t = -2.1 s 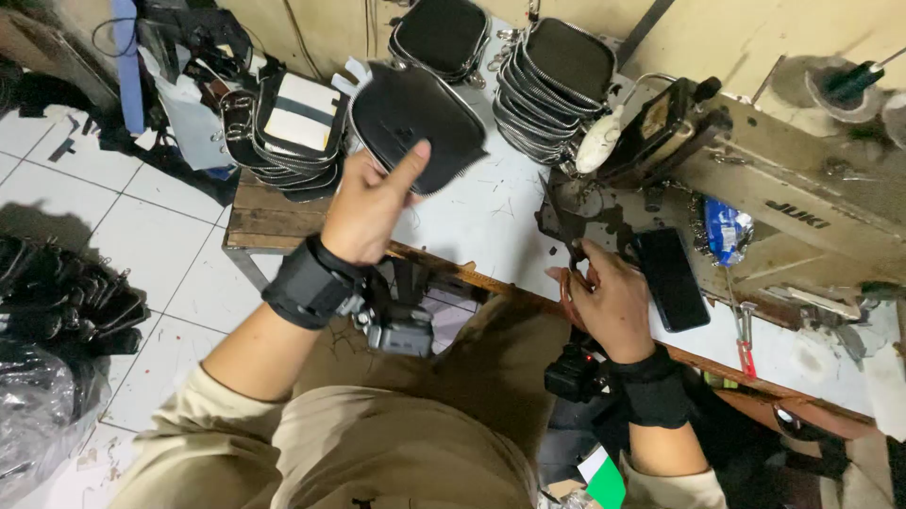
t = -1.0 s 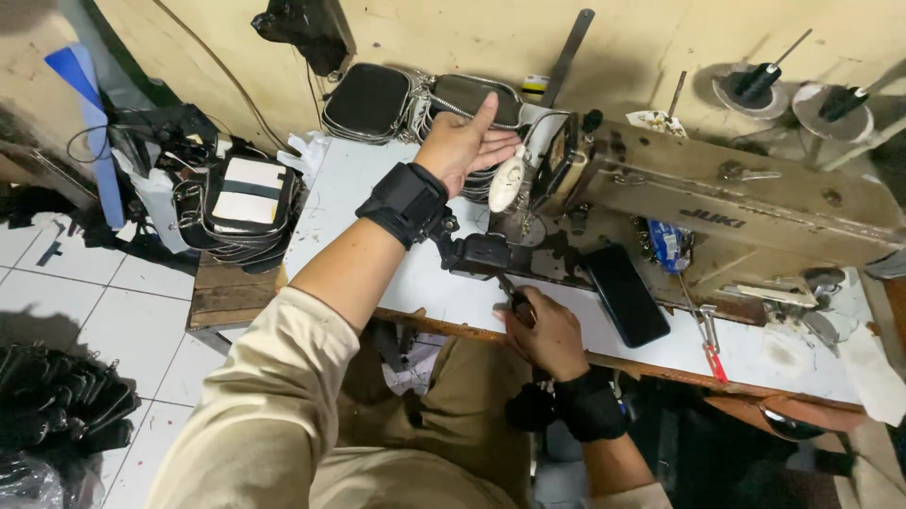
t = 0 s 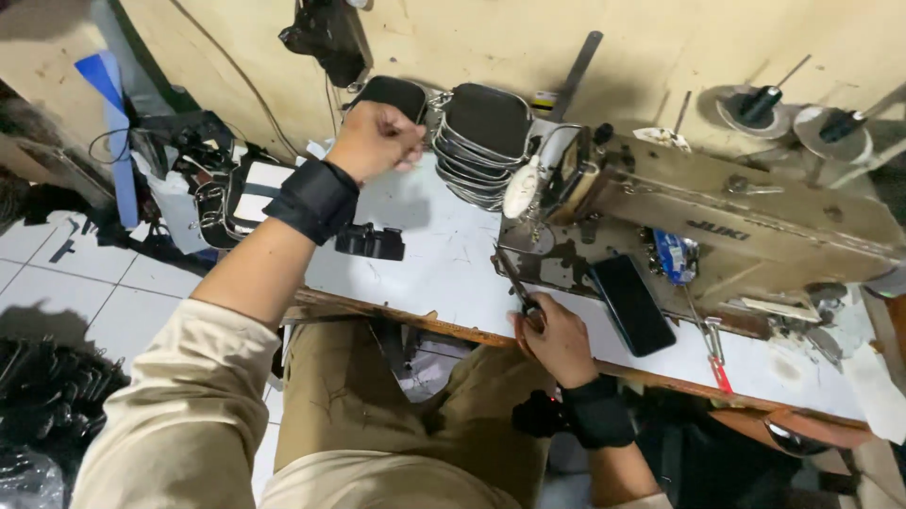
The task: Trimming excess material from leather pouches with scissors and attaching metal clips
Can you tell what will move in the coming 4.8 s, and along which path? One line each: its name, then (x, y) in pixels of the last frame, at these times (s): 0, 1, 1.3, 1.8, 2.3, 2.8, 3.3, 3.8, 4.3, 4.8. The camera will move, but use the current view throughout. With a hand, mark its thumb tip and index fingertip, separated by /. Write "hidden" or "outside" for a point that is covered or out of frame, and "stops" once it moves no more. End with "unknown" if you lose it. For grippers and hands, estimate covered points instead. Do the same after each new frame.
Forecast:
black leather zipper pouch with white lining: (394, 96) (395, 112) (375, 72) (424, 263) (404, 303) (393, 309) (407, 310) (415, 325) (411, 328) (411, 331)
scissors with reddish-brown handles: (522, 294) (520, 294) (521, 292) hidden hidden hidden (521, 315) hidden hidden hidden
left hand: (425, 136)/(421, 136) (381, 139)/(394, 136) (343, 63)/(345, 57) (366, 246)/(373, 219) (363, 267)/(381, 272) (365, 270)/(382, 276) (376, 274)/(391, 282) (387, 277)/(402, 285) (390, 281)/(405, 289) (394, 285)/(405, 290)
right hand: (516, 322)/(525, 301) (520, 319)/(530, 291) (522, 323)/(533, 291) (470, 259)/(494, 210) (418, 303)/(434, 275) (428, 291)/(426, 289) (436, 298)/(433, 295) (440, 283)/(442, 283) (428, 294)/(428, 279) (444, 290)/(442, 298)

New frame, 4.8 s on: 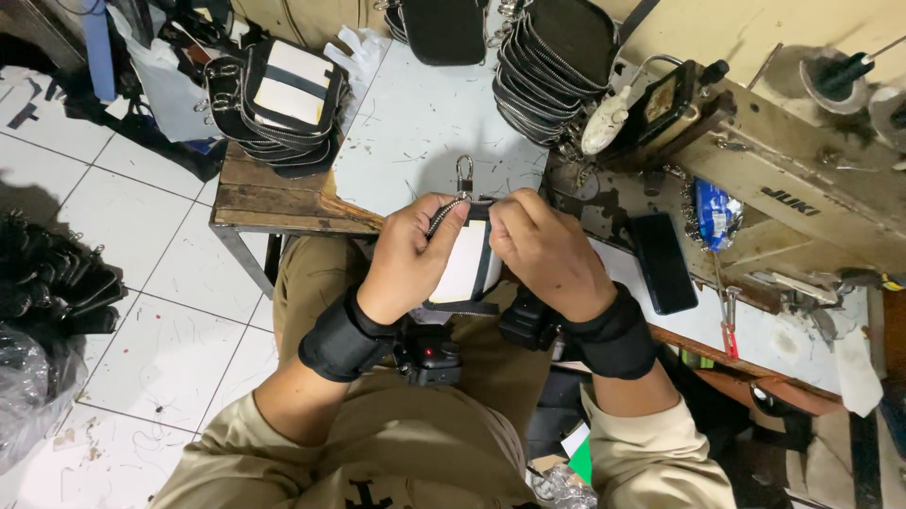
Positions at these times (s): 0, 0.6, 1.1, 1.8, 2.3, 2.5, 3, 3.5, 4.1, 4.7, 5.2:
black leather zipper pouch with white lining: (476, 257) (476, 260) (474, 260) (475, 263) (474, 263) (476, 263) (475, 262) (476, 263) (471, 256) (459, 237) (454, 227)
scissors with reddish-brown handles: (595, 256) (595, 256) (595, 256) (595, 256) (595, 256) (595, 256) (595, 256) (595, 256) (595, 256) (563, 241) (552, 260)
left hand: (461, 205)/(469, 213) (461, 205)/(470, 216) (459, 208)/(468, 219) (460, 207)/(468, 221) (459, 205)/(468, 222) (456, 205)/(466, 221) (456, 206)/(465, 222) (454, 205)/(462, 222) (447, 199)/(460, 211) (420, 182)/(433, 194) (419, 175)/(433, 189)
right hand: (507, 219)/(505, 227) (496, 218)/(495, 215) (486, 227)/(497, 225) (492, 221)/(504, 219) (493, 220)/(494, 219) (498, 217)/(500, 207) (484, 221)/(483, 216) (491, 217)/(493, 212) (562, 222)/(560, 215) (563, 262)/(575, 235) (548, 290)/(560, 248)

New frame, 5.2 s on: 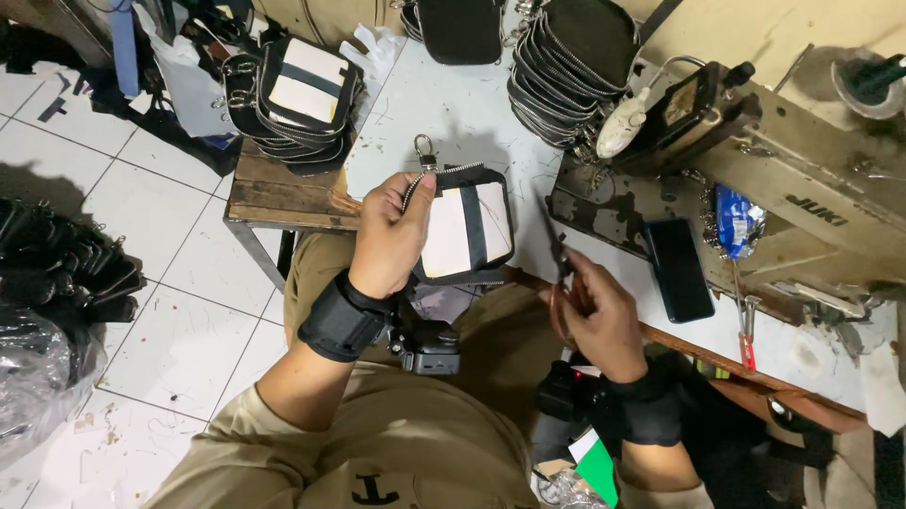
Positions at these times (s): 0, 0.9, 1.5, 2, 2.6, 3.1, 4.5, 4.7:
black leather zipper pouch with white lining: (462, 226) (467, 231) (477, 234) (498, 250) (487, 263) (482, 269) stops
scissors with reddish-brown handles: (561, 260) (516, 255) (561, 225) (548, 182) stops
left hand: (427, 174)/(440, 187) (430, 181)/(443, 197) (426, 180)/(441, 182) (461, 201)/(459, 146) (473, 220)/(473, 206) stops
right hand: (556, 291)/(569, 248) (521, 288)/(519, 240) (580, 268)/(573, 240) (535, 211)/(543, 170) (524, 214)/(518, 196) (524, 221)/(519, 215) (513, 219)/(514, 198) (497, 228)/(498, 219)

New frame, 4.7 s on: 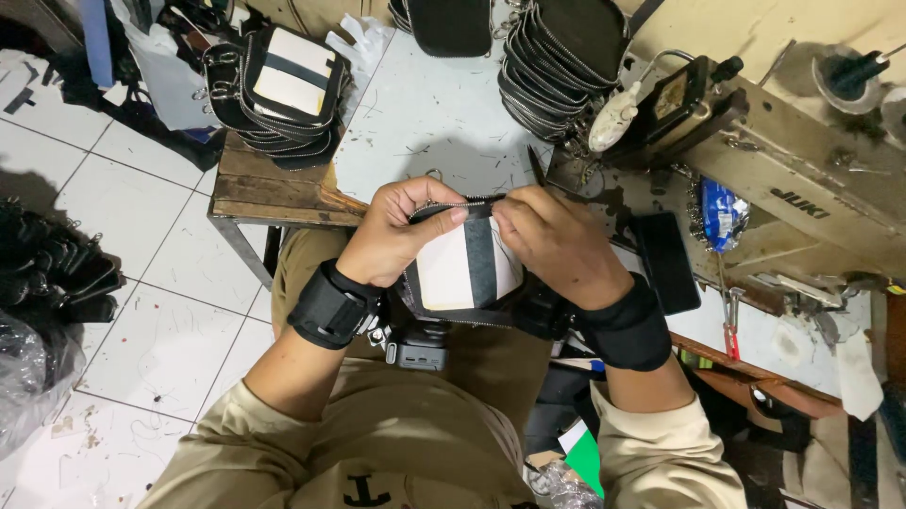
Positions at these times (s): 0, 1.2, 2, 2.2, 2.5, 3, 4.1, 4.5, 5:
black leather zipper pouch with white lining: (474, 259) (472, 260) (469, 261) (459, 252) (453, 243) (453, 236) (453, 241) (454, 236) (465, 239)
scissors with reddish-brown handles: (541, 175) (541, 175) (541, 175) (541, 175) (541, 175) (569, 228) (526, 245) (567, 225) (547, 215)
left hand: (465, 211)/(463, 201) (465, 211)/(464, 202) (459, 211)/(457, 202) (446, 204)/(444, 196) (438, 198)/(436, 190) (431, 188)/(431, 182) (438, 194)/(434, 184) (430, 186)/(430, 178) (463, 195)/(465, 183)
right hand: (493, 221)/(494, 213) (511, 214)/(509, 199) (501, 214)/(500, 198) (549, 197)/(548, 185) (580, 246)/(588, 219) (581, 272)/(597, 229) (537, 277)/(532, 233) (575, 257)/(573, 214) (552, 225)/(559, 192)

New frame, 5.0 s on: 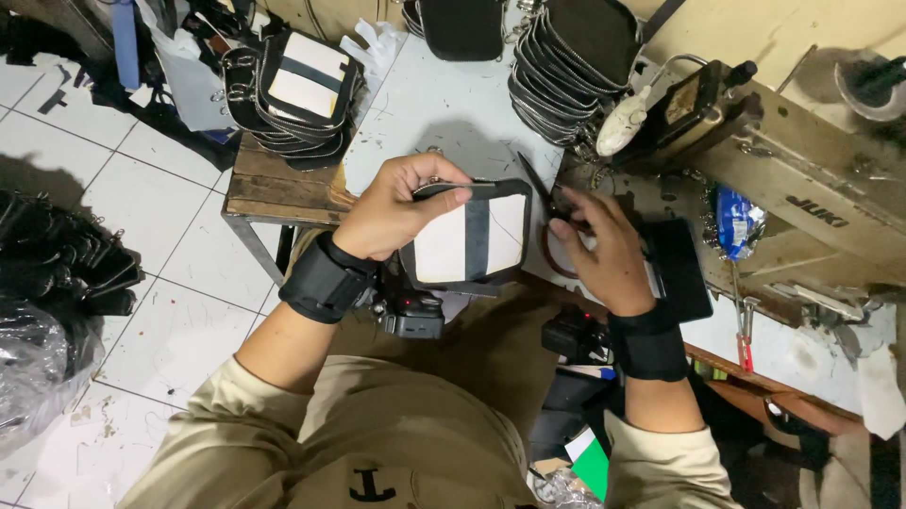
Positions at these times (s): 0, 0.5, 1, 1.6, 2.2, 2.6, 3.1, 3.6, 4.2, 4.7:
black leather zipper pouch with white lining: (470, 235) (539, 170) (500, 150) (477, 189) (483, 231) (480, 231) (479, 236) (479, 243) stops
scissors with reddish-brown handles: (552, 211) (544, 190) (536, 169) stops
left hand: (468, 190)/(470, 178) (482, 203)/(453, 121) (474, 157)/(479, 152) (469, 166)/(472, 163) (490, 198)/(495, 189) (491, 203)/(494, 200) (488, 211)/(494, 204) (491, 211)/(492, 204) (491, 209)/(494, 205) (480, 211)/(480, 196)
right hand: (558, 222)/(566, 190) (589, 170)/(585, 176) (535, 210)/(592, 166) (512, 241)/(515, 236) (511, 201)/(507, 178) (507, 200)/(504, 198) (516, 200)/(507, 194) (509, 203)/(508, 201) (509, 209)/(509, 199) (536, 203)/(547, 163)

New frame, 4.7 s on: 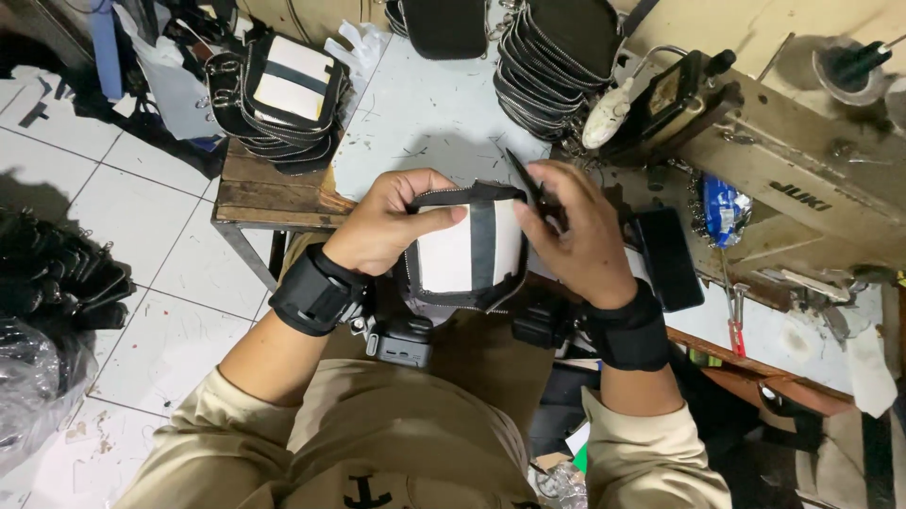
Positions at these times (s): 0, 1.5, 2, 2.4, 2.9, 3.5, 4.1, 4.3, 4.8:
black leather zipper pouch with white lining: (470, 246) (462, 250) (459, 252) (458, 252) (458, 248) (451, 203) (464, 197) (459, 202) (452, 204)
scissors with reddish-brown handles: (535, 195) (535, 195) (535, 195) (535, 195) (535, 195) (535, 195) (565, 201) (555, 205) (541, 238)
left hand: (466, 213)/(465, 199) (470, 199)/(472, 192) (470, 200)/(474, 193) (469, 199)/(473, 192) (462, 198)/(463, 192) (457, 157)/(462, 149) (458, 150)/(460, 142) (452, 153)/(452, 150) (442, 159)/(442, 159)
right hand: (521, 203)/(531, 163) (510, 203)/(506, 200) (501, 208)/(503, 201) (495, 214)/(498, 209) (523, 201)/(521, 189) (567, 231)/(567, 224) (560, 248)/(562, 214) (558, 249)/(560, 216) (520, 279)/(536, 232)

